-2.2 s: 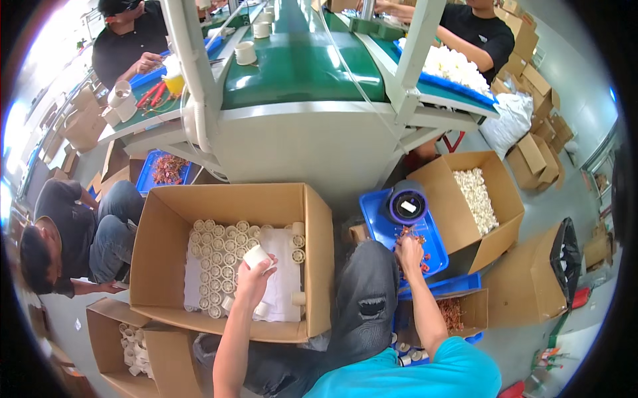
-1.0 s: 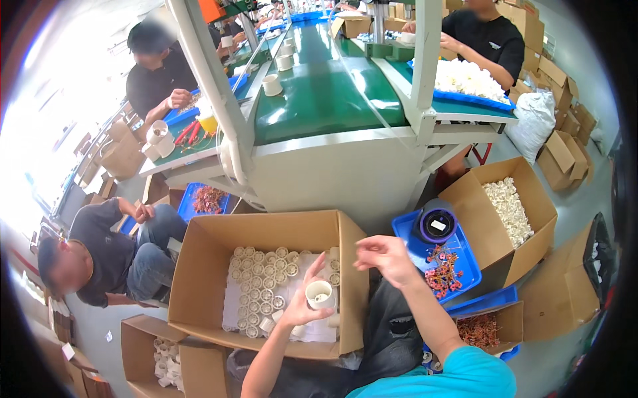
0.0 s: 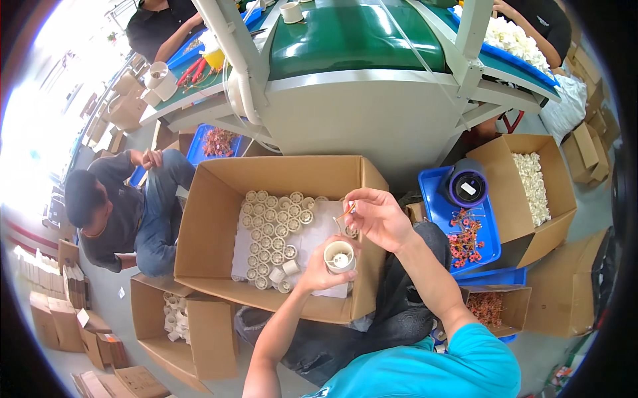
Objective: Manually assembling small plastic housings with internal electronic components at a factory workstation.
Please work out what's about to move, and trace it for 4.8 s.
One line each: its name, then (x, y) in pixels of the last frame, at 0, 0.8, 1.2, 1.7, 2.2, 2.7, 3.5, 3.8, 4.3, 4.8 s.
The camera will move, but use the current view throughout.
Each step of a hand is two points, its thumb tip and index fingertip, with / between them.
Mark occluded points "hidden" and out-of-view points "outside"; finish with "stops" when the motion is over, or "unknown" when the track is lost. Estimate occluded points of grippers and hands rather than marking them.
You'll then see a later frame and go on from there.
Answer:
white cylindrical plastic housing: (339, 257) (348, 258) (349, 260) (349, 259) (307, 236) (291, 238) (288, 232) (293, 237) (298, 239) (309, 239)
small red wired electronic component: (351, 209) (355, 220) (342, 229) (344, 232) (329, 247) (311, 234) (321, 212) (316, 221) (320, 220) (311, 239)
left hand: (354, 275)/(353, 251) (355, 265)/(353, 244) (352, 267)/(351, 245) (346, 265)/(348, 243) (304, 248)/(320, 215) (287, 249)/(300, 207) (303, 230)/(286, 221) (307, 234)/(290, 224) (307, 239)/(295, 225) (316, 243)/(310, 226)
right hand: (360, 203)/(348, 198) (366, 219)/(360, 212) (347, 227)/(350, 222) (350, 223)/(353, 219) (466, 226)/(468, 221) (312, 241)/(313, 231) (324, 218)/(319, 210) (317, 227)/(313, 218) (318, 227)/(319, 216) (312, 244)/(309, 236)

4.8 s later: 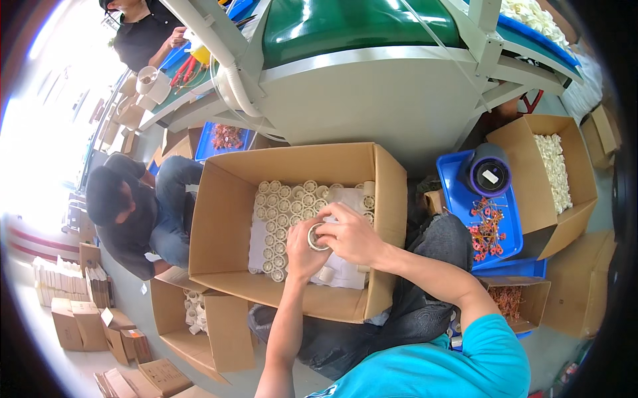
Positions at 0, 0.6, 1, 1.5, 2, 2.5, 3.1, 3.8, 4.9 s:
white cylindrical plastic housing: (319, 237) (319, 238) (322, 239) (320, 237) (282, 47) (283, 4) stops
white cylindrical plastic housing: hidden hidden hidden hidden (337, 268) (337, 268) (323, 270) (330, 223) (335, 225)
left hand: (328, 238)/(320, 222) (331, 237)/(322, 223) (329, 238)/(323, 225) (329, 236)/(321, 223) (307, 54)/(269, 27) (306, 44)/(272, 22) (336, 275)/(329, 251) (337, 237)/(324, 206) (354, 235)/(349, 219)
right hand: (322, 241)/(319, 233) (323, 242)/(318, 238) (322, 243)/(318, 239) (322, 242)/(317, 238) (339, 194)/(334, 179) (349, 191)/(346, 169) (351, 183)/(348, 162) (460, 191)/(462, 180) (474, 213)/(472, 191)

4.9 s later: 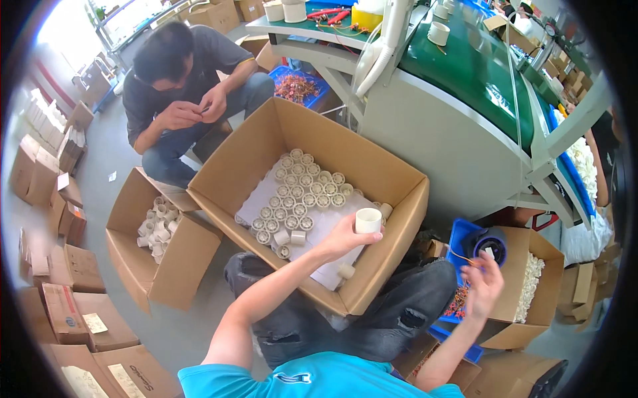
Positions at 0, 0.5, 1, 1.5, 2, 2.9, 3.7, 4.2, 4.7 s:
white cylindrical plastic housing: (368, 221) (349, 224) (339, 217) (334, 214) (339, 218) (349, 230) (348, 230) (395, 146) (431, 41)
small red wired electronic component: (469, 261) (373, 214) (394, 213) (378, 220) (369, 221) (352, 230) hidden hidden hidden
left hand: (381, 237)/(379, 223) (359, 247)/(358, 223) (352, 227)/(338, 200) (346, 218)/(337, 198) (345, 221)/(340, 201) (352, 238)/(355, 218) (349, 233)/(351, 216) (392, 165)/(394, 129) (439, 56)/(422, 25)
right hand: (474, 269)/(479, 253) (370, 220)/(368, 210) (391, 220)/(396, 209) (377, 226)/(380, 216) (367, 227)/(370, 217) (351, 236)/(350, 226) (349, 231)/(347, 226) (391, 204)/(394, 194) (364, 216)/(365, 205)

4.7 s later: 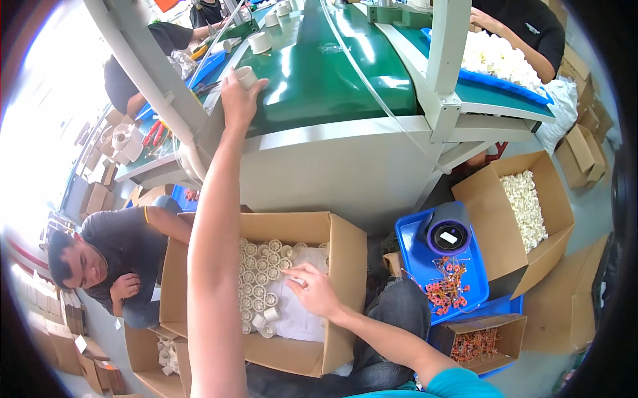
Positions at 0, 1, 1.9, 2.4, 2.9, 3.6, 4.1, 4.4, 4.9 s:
white cylindrical plastic housing: (244, 78) (251, 60) stops
white cylindrical plastic housing: hidden hidden (264, 279) (284, 283) (273, 281) (266, 297) (259, 288) (261, 291) (268, 293)
small red wired electronic component: hidden hidden hidden (459, 256) (484, 262) (288, 270) (296, 271) (278, 285) (277, 289)
left hand: (269, 81)/(236, 64) (268, 312)/(270, 306) (264, 279)/(267, 271) (292, 285)/(291, 270) (296, 284)/(279, 270) (286, 308)/(282, 293) (278, 286)/(259, 274) (281, 289)/(261, 276) (284, 291)/(268, 278)
right hand: (287, 283)/(283, 272) (289, 270)/(284, 260) (438, 255)/(445, 254) (464, 253)/(466, 248) (486, 262)/(487, 260) (294, 277)/(286, 269) (302, 272)/(292, 263) (287, 288)/(278, 281) (284, 295)/(277, 287)

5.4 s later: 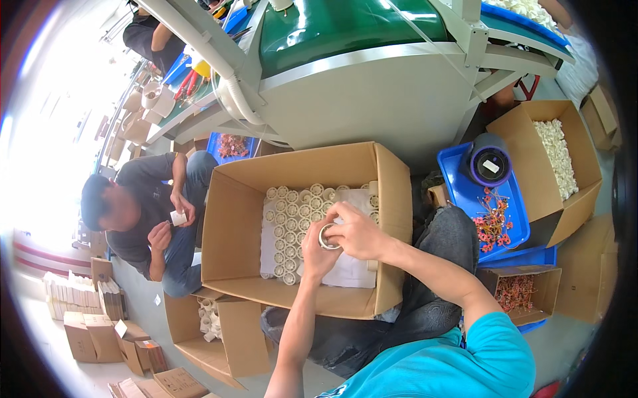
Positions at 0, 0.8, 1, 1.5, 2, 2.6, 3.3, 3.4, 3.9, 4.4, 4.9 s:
white cylindrical plastic housing: (330, 236) (330, 239) (331, 237) (330, 235) (286, 37) (276, 13) stops
white cylindrical plastic housing: hidden hidden hidden hidden hidden hidden (328, 210) (321, 202) (330, 221) (334, 229) (320, 229)
small red wired electronic component: hidden hidden hidden hidden hidden hidden hidden hidden hidden (483, 204) (339, 223)
left hand: (338, 236)/(331, 222) (342, 239)/(331, 224) (342, 237)/(333, 223) (342, 237)/(333, 221) (309, 44)/(277, 26) (331, 183)/(324, 171) (331, 220)/(325, 205) (330, 214)/(319, 198) (340, 229)/(336, 214) (349, 236)/(347, 221) (339, 238)/(325, 221)
right hand: (332, 241)/(328, 237) (334, 240)/(330, 238) (333, 240)/(328, 237) (333, 237)/(327, 232) (357, 191)/(354, 177) (372, 177)/(368, 161) (358, 178)/(353, 166) (370, 175)/(365, 162) (486, 196)/(492, 199) (487, 191)/(482, 194) (346, 230)/(338, 220)

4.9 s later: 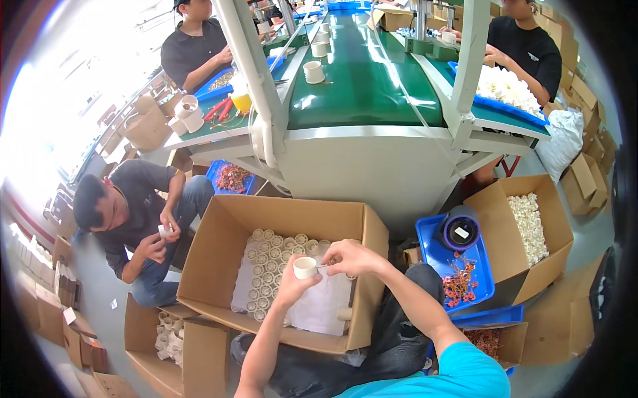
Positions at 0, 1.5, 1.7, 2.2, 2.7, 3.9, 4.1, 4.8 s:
white cylindrical plastic housing: (305, 268) (303, 269) (308, 268) (316, 276) (315, 278) (299, 86) (311, 81) (311, 81)
left hand: (322, 278)/(310, 262) (317, 275)/(301, 256) (318, 277)/(308, 258) (328, 282)/(319, 264) (331, 284)/(320, 267) (312, 86)/(289, 65) (328, 92)/(301, 67) (317, 245)/(314, 240)
right hand: (330, 271)/(324, 262) (331, 262)/(326, 253) (330, 265)/(325, 258) (321, 279)/(316, 273) (321, 277)/(316, 276) (336, 241)/(334, 229) (359, 225)/(359, 211) (348, 229)/(346, 219)

